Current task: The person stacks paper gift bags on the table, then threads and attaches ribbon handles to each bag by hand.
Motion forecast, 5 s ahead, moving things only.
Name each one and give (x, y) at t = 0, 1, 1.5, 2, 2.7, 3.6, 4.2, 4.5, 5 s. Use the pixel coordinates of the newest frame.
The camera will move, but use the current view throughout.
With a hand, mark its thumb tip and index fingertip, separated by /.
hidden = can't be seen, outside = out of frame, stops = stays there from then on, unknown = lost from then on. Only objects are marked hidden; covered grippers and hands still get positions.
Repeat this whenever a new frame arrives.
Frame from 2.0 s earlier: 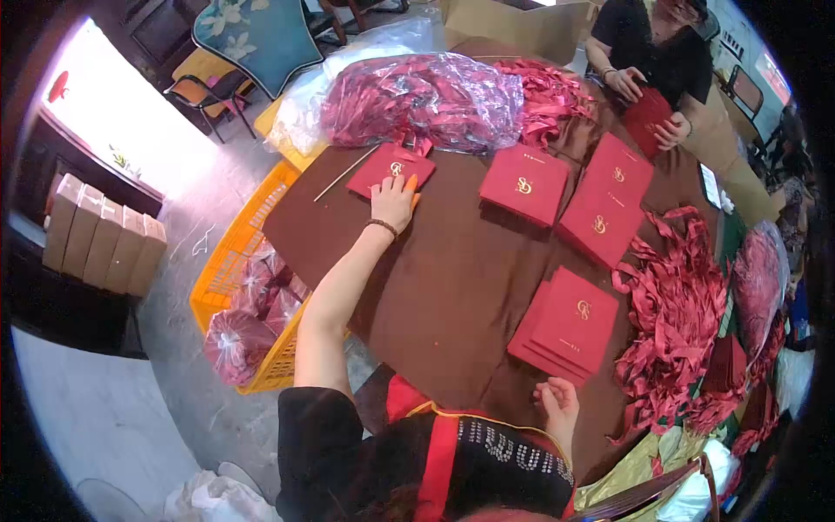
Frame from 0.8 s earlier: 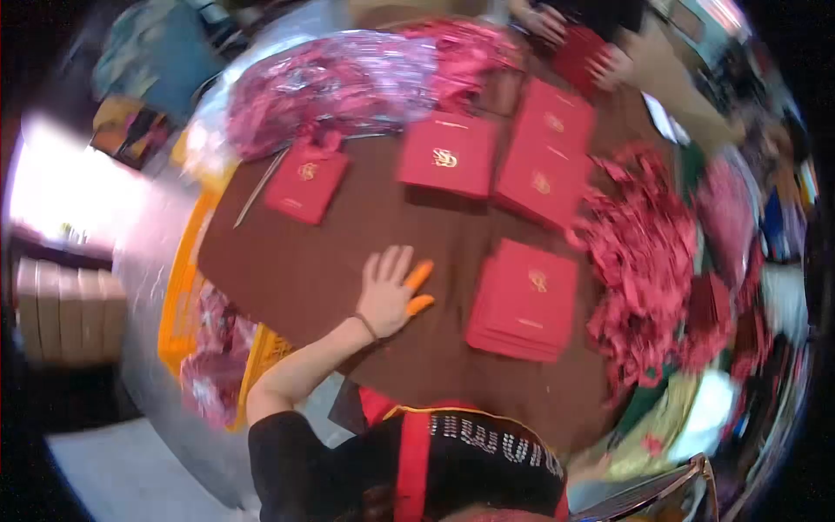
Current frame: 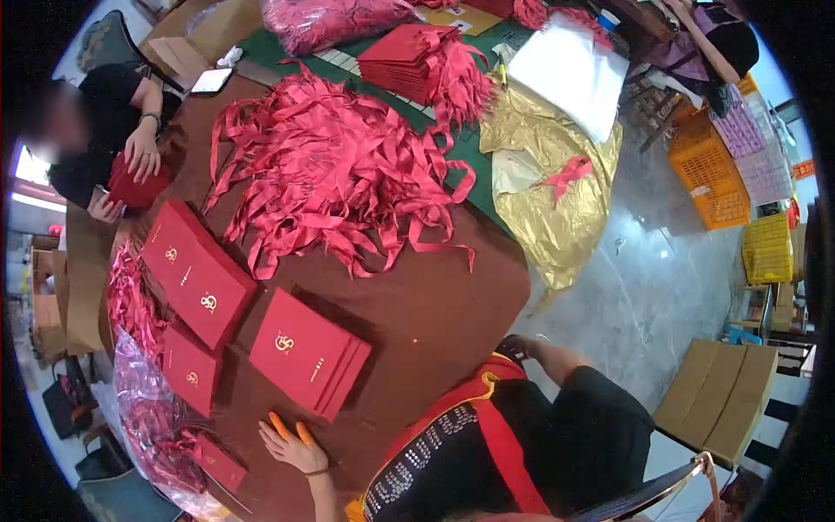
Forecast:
red satin ribbon handle: (566, 176) (566, 176) (566, 176) (566, 176) (553, 181) (440, 288) (372, 467) (345, 438) (355, 422)
left hand: (296, 424)/(270, 415) (300, 425)/(279, 421) (291, 432)/(264, 425) (295, 427)/(273, 421) (296, 428)/(273, 422) (296, 427)/(274, 421) (333, 443)/(328, 424) (275, 445)/(275, 428) (278, 392)/(264, 384)
right hand: (498, 332)/(497, 327) (503, 336)/(501, 333) (513, 335)/(508, 328) (642, 247)/(643, 243) (561, 185)/(556, 174) (427, 289)/(419, 265) (348, 460)/(340, 448) (399, 395)/(408, 393) (317, 345)/(304, 309)

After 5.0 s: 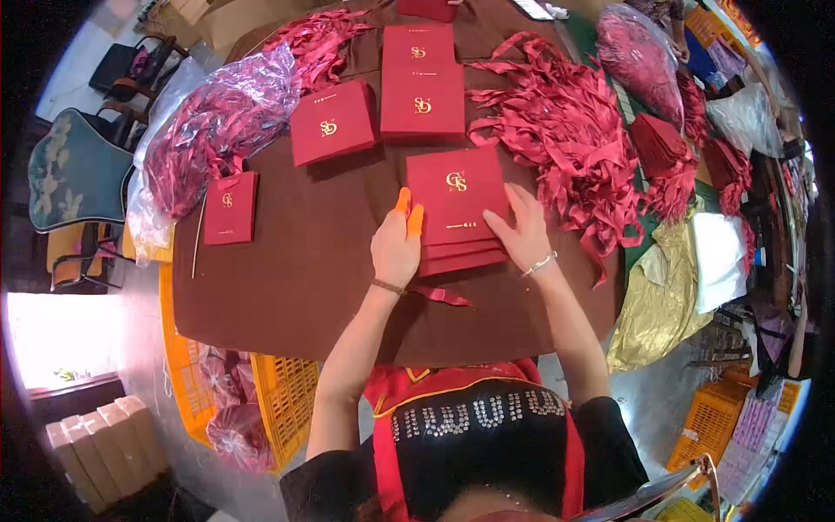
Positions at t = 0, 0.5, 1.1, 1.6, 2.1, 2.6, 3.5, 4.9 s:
red satin ribbon handle: (441, 295) hidden hidden (391, 324) (347, 349) (368, 350) (401, 350) (406, 334)
red paper gift bag with gold logo: (457, 194) (473, 280) (480, 315) (471, 314) (469, 336) (472, 338) (467, 341) (460, 329)
left hand: (415, 210)/(403, 195) (416, 272)/(411, 245) (433, 316)/(430, 291) (356, 299)/(350, 278) (412, 306)/(414, 294) (461, 307)/(465, 296) (470, 312)/(471, 304) (474, 303)/(475, 296)
right hand: (488, 216)/(506, 187) (548, 260)/(547, 257) (511, 306)/(517, 284) (512, 301)/(510, 292) (502, 313)/(499, 304) (498, 311)/(494, 305) (487, 318)/(485, 308) (491, 311)/(489, 300)

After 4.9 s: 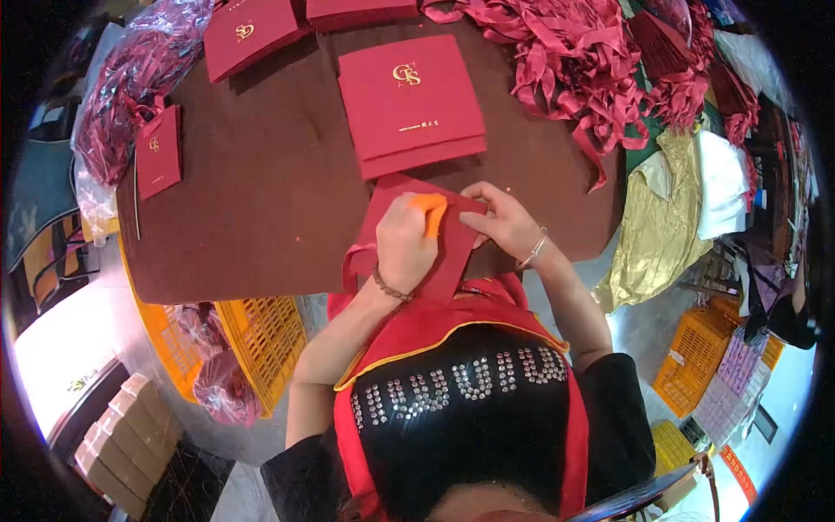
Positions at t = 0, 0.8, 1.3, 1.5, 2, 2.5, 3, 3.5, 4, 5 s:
red satin ribbon handle: (352, 258) (352, 261) (354, 259) (366, 266) (406, 287) (406, 270) (408, 279) (420, 271) (447, 240) (381, 234)
red paper gift bag with gold logo: (424, 244) (424, 245) (424, 245) (433, 247) (430, 264) (421, 268) (424, 278) (421, 285) (448, 236) (429, 256)
left hand: (438, 210)/(439, 202) (438, 220)/(439, 212) (444, 223)/(446, 208) (445, 219)/(445, 192) (444, 227)/(433, 206) (431, 213)/(428, 212) (433, 228)/(429, 230) (444, 195)/(431, 187) (411, 259)/(406, 235) (302, 257)/(300, 240)
right hand: (462, 219)/(458, 205) (469, 201)/(463, 205) (467, 201)/(462, 205) (469, 203)/(464, 203) (466, 239)/(460, 220) (461, 234)/(453, 217) (459, 247)/(459, 227) (456, 256)/(457, 240) (494, 212)/(498, 195) (450, 207)/(441, 192)

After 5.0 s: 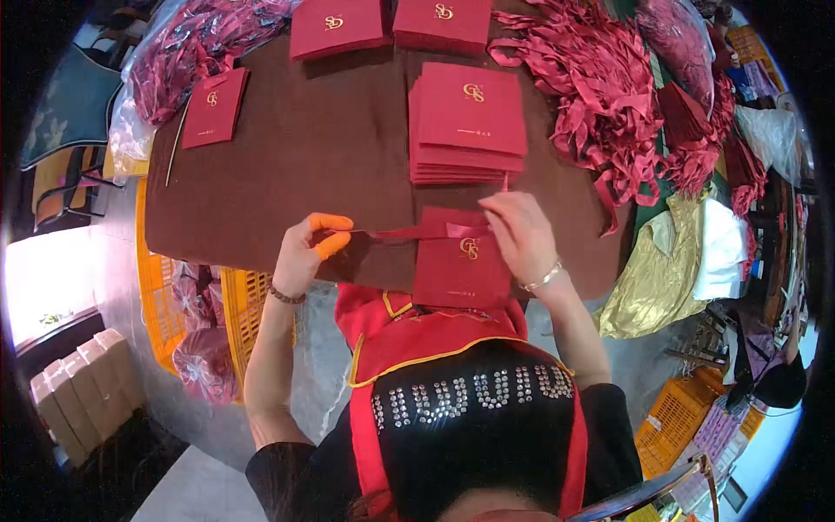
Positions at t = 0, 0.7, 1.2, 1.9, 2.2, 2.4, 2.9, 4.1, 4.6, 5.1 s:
red satin ribbon handle: (424, 231) (423, 251) (460, 258) (473, 261) (478, 268) (479, 266) (479, 269) (484, 271) (461, 271) (454, 265)
red paper gift bag with gold logo: (463, 258) (461, 270) (465, 275) (470, 278) (471, 280) (471, 279) (473, 277) (474, 282) (469, 281) (458, 280)
left hand: (342, 237)/(344, 222) (371, 206)/(373, 194) (433, 240)/(430, 214) (447, 244)/(450, 234) (450, 246)/(453, 238) (446, 245)/(448, 239) (452, 246)/(452, 241) (453, 248)/(453, 242) (418, 236)/(418, 229) (395, 223)/(394, 212)
right hand: (489, 220)/(486, 204) (470, 231)/(476, 220) (480, 230)/(475, 222) (481, 234)/(475, 229) (482, 239)/(475, 236) (481, 240)/(473, 239) (482, 242)/(474, 237) (484, 250)/(470, 239) (487, 252)/(471, 241) (458, 247)/(459, 236)

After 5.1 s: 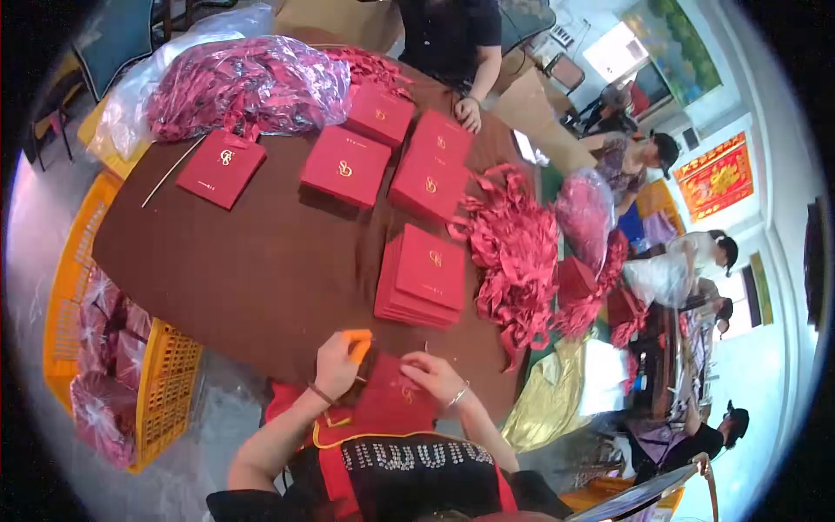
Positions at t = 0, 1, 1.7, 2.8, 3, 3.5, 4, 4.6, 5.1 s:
red satin ribbon handle: (402, 384) (405, 392) (419, 377) (421, 368) (411, 366) (403, 364) (402, 374) stops
red paper gift bag with gold logo: (399, 397) (401, 405) (415, 389) (411, 379) (404, 376) stops
left hand: (363, 344)/(364, 335) (377, 354)/(382, 346) (405, 357)/(407, 343) (416, 355)/(415, 343) (401, 360)/(400, 348) (387, 353)/(385, 341) (376, 360)/(379, 349) (385, 355)/(389, 347) (383, 350)/(385, 342)
right hand: (404, 371)/(402, 363) (415, 378)/(412, 368) (412, 362)/(410, 350) (407, 353)/(403, 339) (401, 349)/(397, 340) (408, 347)/(404, 341) (412, 353)/(402, 347) stops

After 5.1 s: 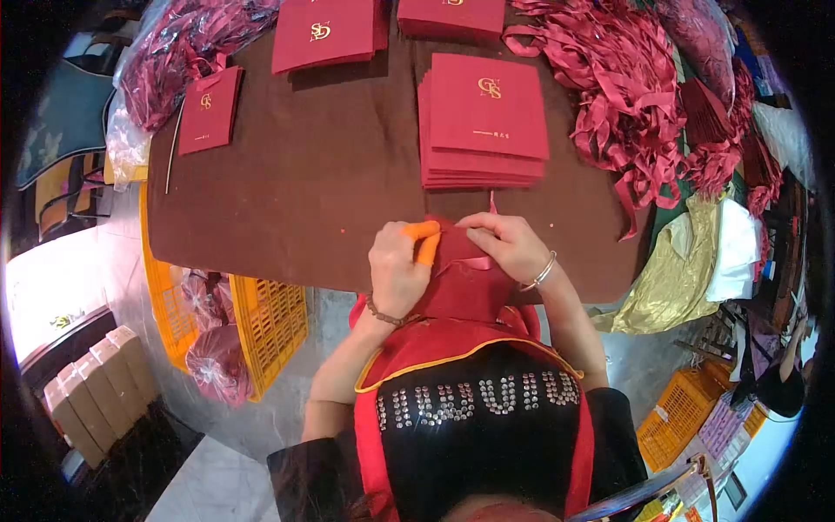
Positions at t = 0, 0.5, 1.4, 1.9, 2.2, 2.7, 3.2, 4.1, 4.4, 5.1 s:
red satin ribbon handle: (472, 262) (475, 269) (470, 275) (483, 260) (474, 260) (462, 267) (461, 275) (467, 283) (469, 283) (475, 280)
red paper gift bag with gold logo: (463, 273) (465, 276) (465, 290) (471, 281) (474, 279) (466, 275) (461, 286) (466, 294) stops
left hand: (433, 238)/(432, 228) (440, 243)/(438, 234) (440, 259)/(442, 248) (443, 261)/(440, 237) (440, 262)/(436, 239) (427, 255)/(427, 242) (422, 249)/(420, 237) (440, 263)/(439, 255) (427, 257)/(428, 249) (444, 258)/(446, 251)
right hand: (470, 235)/(461, 227) (470, 241)/(464, 231) (456, 249)/(464, 235) (517, 239)/(522, 225) (490, 231)/(488, 220) (482, 234)/(479, 221) (467, 246)/(465, 241) (469, 252)/(466, 240) (473, 254)/(469, 243) (476, 254)/(470, 239)

